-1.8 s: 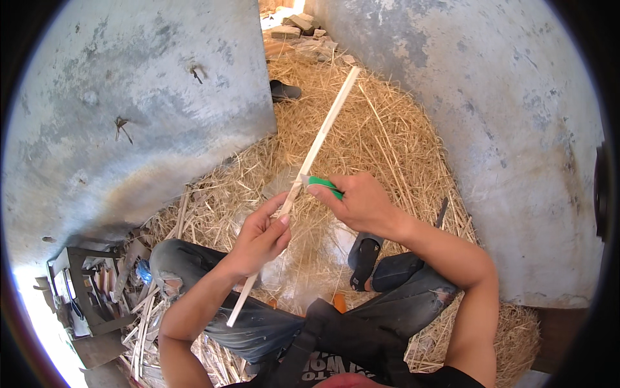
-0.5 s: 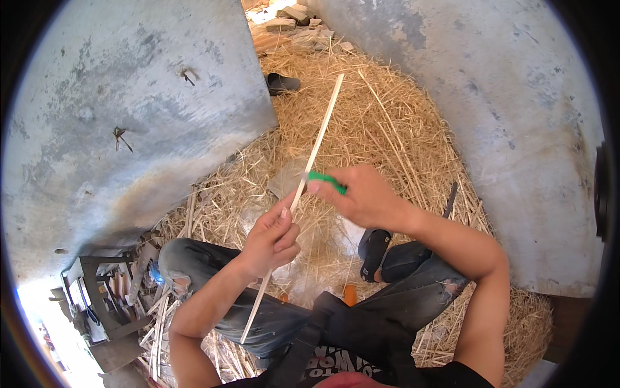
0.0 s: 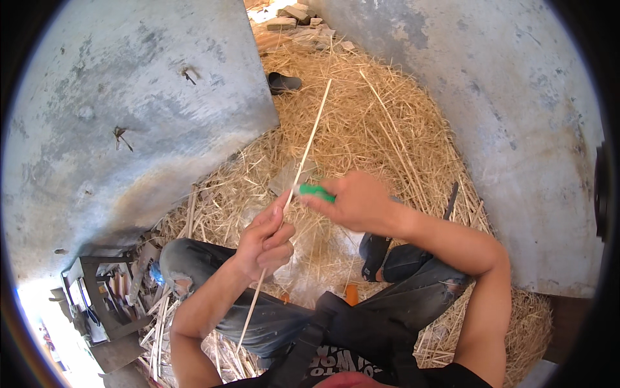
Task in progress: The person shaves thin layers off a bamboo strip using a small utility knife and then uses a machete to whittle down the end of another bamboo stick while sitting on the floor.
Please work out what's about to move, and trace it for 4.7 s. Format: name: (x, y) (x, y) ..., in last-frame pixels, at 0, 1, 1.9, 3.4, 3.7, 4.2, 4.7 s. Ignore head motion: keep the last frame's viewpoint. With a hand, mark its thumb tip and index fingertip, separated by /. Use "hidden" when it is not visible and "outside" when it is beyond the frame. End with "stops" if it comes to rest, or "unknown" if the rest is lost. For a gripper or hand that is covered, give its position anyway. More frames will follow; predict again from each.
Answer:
long bamboo strip: (286, 209) (292, 216) (290, 219) (311, 222) (296, 216) (290, 217) (291, 215)
green utility knife: (318, 192) (326, 185) (325, 185) hidden (373, 138) (349, 149) (413, 115)
left hand: (275, 206)/(296, 189) (302, 224)/(306, 197) (297, 226)/(310, 218) (305, 239)/(315, 230) (301, 227)/(309, 217) (296, 225)/(302, 213) (293, 228)/(302, 216)
right hand: (307, 198)/(332, 199) (316, 189)/(338, 194) (313, 193)/(332, 200) (420, 89)/(432, 120) (363, 142)/(381, 162) (337, 154)/(359, 164) (407, 112)/(412, 125)

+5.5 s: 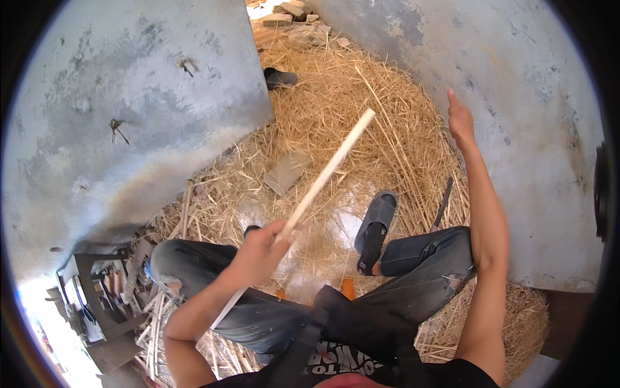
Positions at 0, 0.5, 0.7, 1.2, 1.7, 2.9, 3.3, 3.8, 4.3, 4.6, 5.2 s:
long bamboo strip: (294, 218) (287, 210) (286, 221) (293, 206) (287, 198) (295, 212) (290, 215) (290, 213) (296, 222) (293, 214) (309, 226)
green utility knife: (356, 157) (313, 196) (350, 134) (365, 134) (318, 175) (387, 111) (330, 167) (321, 191) (340, 168) (351, 154) (335, 179)
left hand: (291, 234)/(300, 220) (300, 211)/(306, 205) (297, 223)/(303, 213) (301, 215)/(309, 209) (297, 205)/(304, 191) (300, 225)/(297, 207) (299, 223)/(299, 205) (297, 220)/(298, 202) (300, 232)/(306, 219) (300, 219)/(311, 219) (312, 238)/(321, 242)
right hand: (445, 88)/(447, 117) (304, 202)/(325, 206) (339, 135)/(358, 154) (358, 136)/(375, 160) (311, 183)/(325, 178) (377, 115)/(393, 141) (323, 174)/(338, 182) (314, 198)/(330, 199) (427, 88)/(430, 118) (341, 159)/(360, 174) (404, 94)/(411, 122)

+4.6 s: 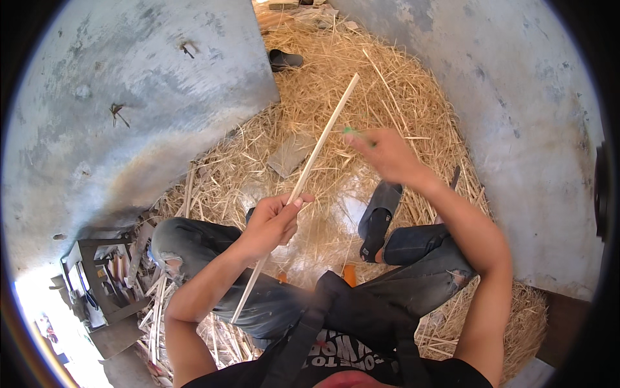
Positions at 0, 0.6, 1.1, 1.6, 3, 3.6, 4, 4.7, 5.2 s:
long bamboo strip: (294, 195) (310, 208) (297, 192) (301, 201) (322, 192) (299, 189) (317, 191) (301, 193) (302, 198)
green utility knife: (356, 135) (339, 160) (323, 184) (421, 102) (404, 107) (337, 162) (408, 92) (349, 140) (375, 105)
left hand: (301, 200)/(313, 201) (313, 220)/(322, 226) (294, 187)/(307, 200) (294, 200)/(302, 221) (302, 201)/(322, 211) (291, 189)/(309, 200) (298, 199)/(317, 213) (292, 197)/(315, 204) (294, 199)/(316, 212)
right hand: (346, 139)/(366, 157) (413, 76)/(420, 106) (312, 188)/(325, 191) (410, 83)/(398, 100) (371, 106)/(384, 118) (323, 174)/(341, 171) (394, 88)/(400, 113) (337, 145)/(353, 152) (363, 107)/(380, 129)

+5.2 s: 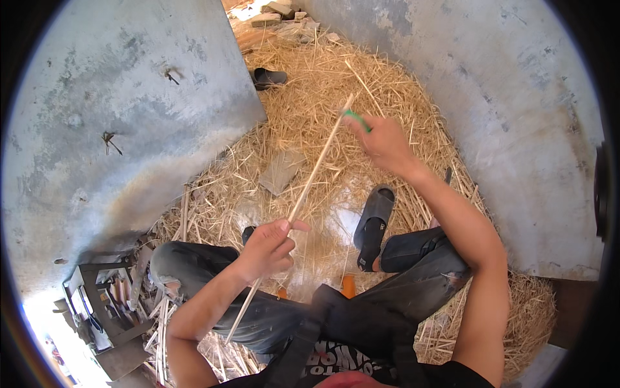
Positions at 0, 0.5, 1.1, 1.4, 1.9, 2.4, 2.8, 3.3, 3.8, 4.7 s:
long bamboo strip: (292, 216) (292, 211) (298, 219) (290, 214) (302, 218) (287, 223) (286, 176) (228, 199) (143, 187) (357, 232)
green utility knife: (357, 119) (367, 127) (341, 164) (327, 183) (335, 156) (345, 126) (387, 38) (287, 267) (315, 252) (377, 240)
left hand: (284, 217)/(307, 229) (282, 211)/(305, 225) (284, 224)/(303, 246) (278, 216)/(298, 235) (281, 232)/(297, 260) (281, 221)/(304, 239) (255, 263)/(275, 247) (280, 290)/(280, 259) (275, 305)/(260, 296) (321, 270)/(321, 268)
right hand: (345, 123)/(364, 142) (356, 128)/(375, 147) (416, 82)/(418, 95) (315, 193)/(328, 188) (436, 80)/(437, 96) (322, 138)/(325, 141) (335, 33)/(332, 42) (248, 279)/(240, 239) (302, 261)/(299, 248) (370, 244)/(377, 242)

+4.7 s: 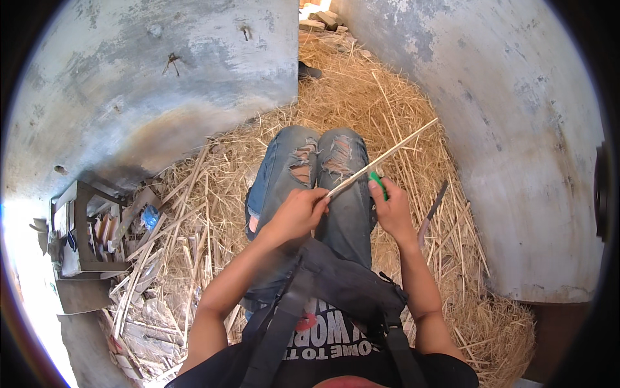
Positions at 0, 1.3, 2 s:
long bamboo strip: (363, 171) (353, 187) (351, 190)
green utility knife: (379, 184) (418, 173) (395, 178)
left hand: (328, 200)/(327, 202) (309, 214)/(312, 214) (314, 214)/(315, 209)
right hand: (373, 182)/(377, 190) (413, 166)/(407, 179) (382, 170)/(383, 177)

